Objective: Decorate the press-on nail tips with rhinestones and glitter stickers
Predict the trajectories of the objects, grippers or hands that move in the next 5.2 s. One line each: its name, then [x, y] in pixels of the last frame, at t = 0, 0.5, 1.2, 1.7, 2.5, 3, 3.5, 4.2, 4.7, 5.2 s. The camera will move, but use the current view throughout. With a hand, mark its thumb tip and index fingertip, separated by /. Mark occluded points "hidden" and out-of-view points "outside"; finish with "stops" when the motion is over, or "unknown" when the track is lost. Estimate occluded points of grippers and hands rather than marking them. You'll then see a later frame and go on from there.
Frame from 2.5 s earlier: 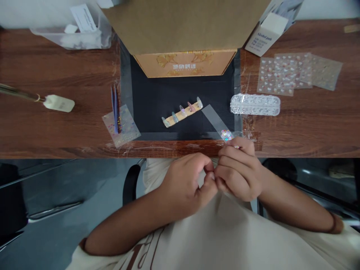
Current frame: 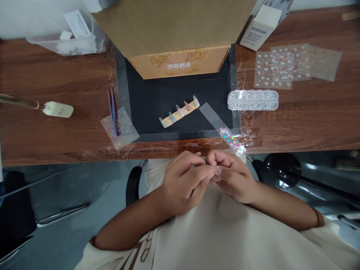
left hand: [208, 173]/[216, 173] [205, 149]/[209, 149] [215, 126]/[216, 130] [213, 126]/[213, 130] [208, 122]/[212, 124] [195, 120]/[197, 117] [164, 122]/[155, 104] [178, 119]/[184, 113] [173, 112]/[181, 112] [175, 114]/[178, 117]
right hand: [212, 169]/[215, 176] [240, 155]/[235, 161] [286, 146]/[283, 134] [272, 133]/[271, 122] [263, 135]/[265, 122] [264, 135]/[266, 122] [256, 144]/[266, 123] [203, 117]/[192, 104] [210, 113]/[202, 101] [211, 110]/[204, 99]

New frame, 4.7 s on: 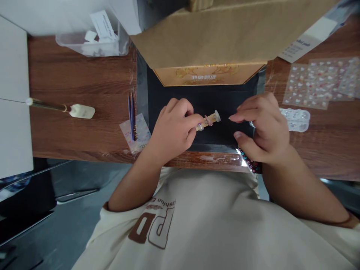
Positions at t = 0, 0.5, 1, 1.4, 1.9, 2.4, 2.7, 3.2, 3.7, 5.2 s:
purple tweezers: [132, 115] [132, 115] [132, 115] [132, 115] [132, 115] [132, 115] [132, 115] [132, 115] [131, 110] [175, 109]
left hand: [194, 125]/[201, 124] [195, 127]/[197, 129] [196, 125]/[195, 126] [197, 126]/[195, 126] [195, 125]/[194, 126] [197, 122]/[193, 121] [164, 118]/[161, 113] [119, 141]/[121, 134] [131, 121]/[131, 125] [164, 104]/[173, 105]
right hand: [235, 133]/[230, 122] [237, 130]/[232, 120] [240, 130]/[235, 120] [244, 129]/[236, 122] [242, 130]/[233, 123] [241, 129]/[234, 123] [240, 131]/[233, 122] [234, 133]/[227, 115] [242, 145]/[223, 131] [234, 128]/[225, 118]

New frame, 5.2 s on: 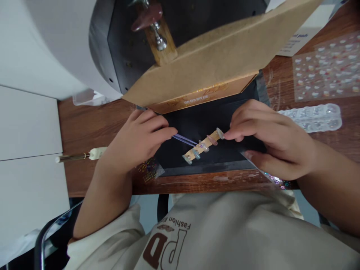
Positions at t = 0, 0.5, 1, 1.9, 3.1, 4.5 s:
purple tweezers: [177, 137] [179, 135] [178, 137] [179, 148] [182, 148] [184, 148]
left hand: [166, 135]/[175, 133] [168, 133]/[176, 132] [165, 133]/[174, 134] [162, 144]/[172, 144] [164, 145]/[176, 146] [166, 144]/[176, 145]
right hand: [243, 151]/[227, 147] [241, 149]/[225, 145] [243, 146]/[224, 140] [218, 166]/[215, 156] [219, 167]/[216, 160] [215, 162]/[218, 159]

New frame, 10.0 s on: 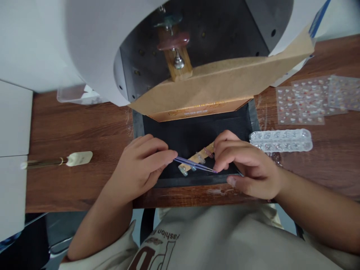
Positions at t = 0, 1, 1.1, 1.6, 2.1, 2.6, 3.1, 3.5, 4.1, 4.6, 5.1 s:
purple tweezers: [182, 160] [181, 161] [181, 161] [181, 161] [180, 161] [181, 160] [180, 159] [180, 159] [181, 159] [181, 159] [173, 161]
tiny purple flower sticker: [216, 172] [216, 172] [216, 173] [216, 173] [216, 174] [214, 172] [201, 182] stops
left hand: [166, 156]/[175, 157] [164, 157]/[175, 156] [164, 158]/[174, 156] [164, 157]/[174, 158] [164, 158]/[174, 157] [164, 159]/[174, 157] [164, 157]/[174, 155] [163, 156]/[173, 156] [166, 157]/[174, 155] [165, 156]/[174, 156] [158, 159]/[168, 159]
right hand: [225, 179]/[216, 175] [226, 177]/[218, 176] [226, 177]/[218, 176] [226, 177]/[217, 176] [227, 177]/[219, 176] [226, 177]/[217, 174] [224, 174]/[216, 171] [225, 174]/[216, 171] [224, 174]/[216, 172] [225, 173]/[216, 170] [232, 165]/[226, 162]

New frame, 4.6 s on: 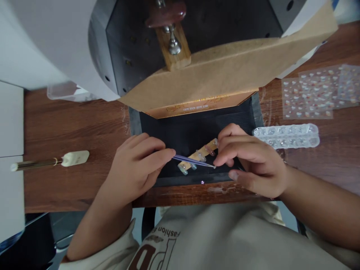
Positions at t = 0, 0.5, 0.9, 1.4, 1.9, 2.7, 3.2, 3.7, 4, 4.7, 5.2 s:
purple tweezers: [180, 157] [172, 160] [175, 155] [176, 152] stops
left hand: [163, 155]/[173, 155] [157, 159]/[166, 158] [166, 158]/[171, 154] [166, 156]/[172, 150] [168, 157]/[172, 150] [164, 157]/[172, 151] [164, 157]/[173, 152] [161, 157]/[174, 153] [160, 156]/[171, 154] [162, 154]/[173, 152] [165, 154]/[174, 151]
right hand: [227, 173]/[218, 169] [235, 164]/[228, 162] [231, 166]/[223, 166] unknown

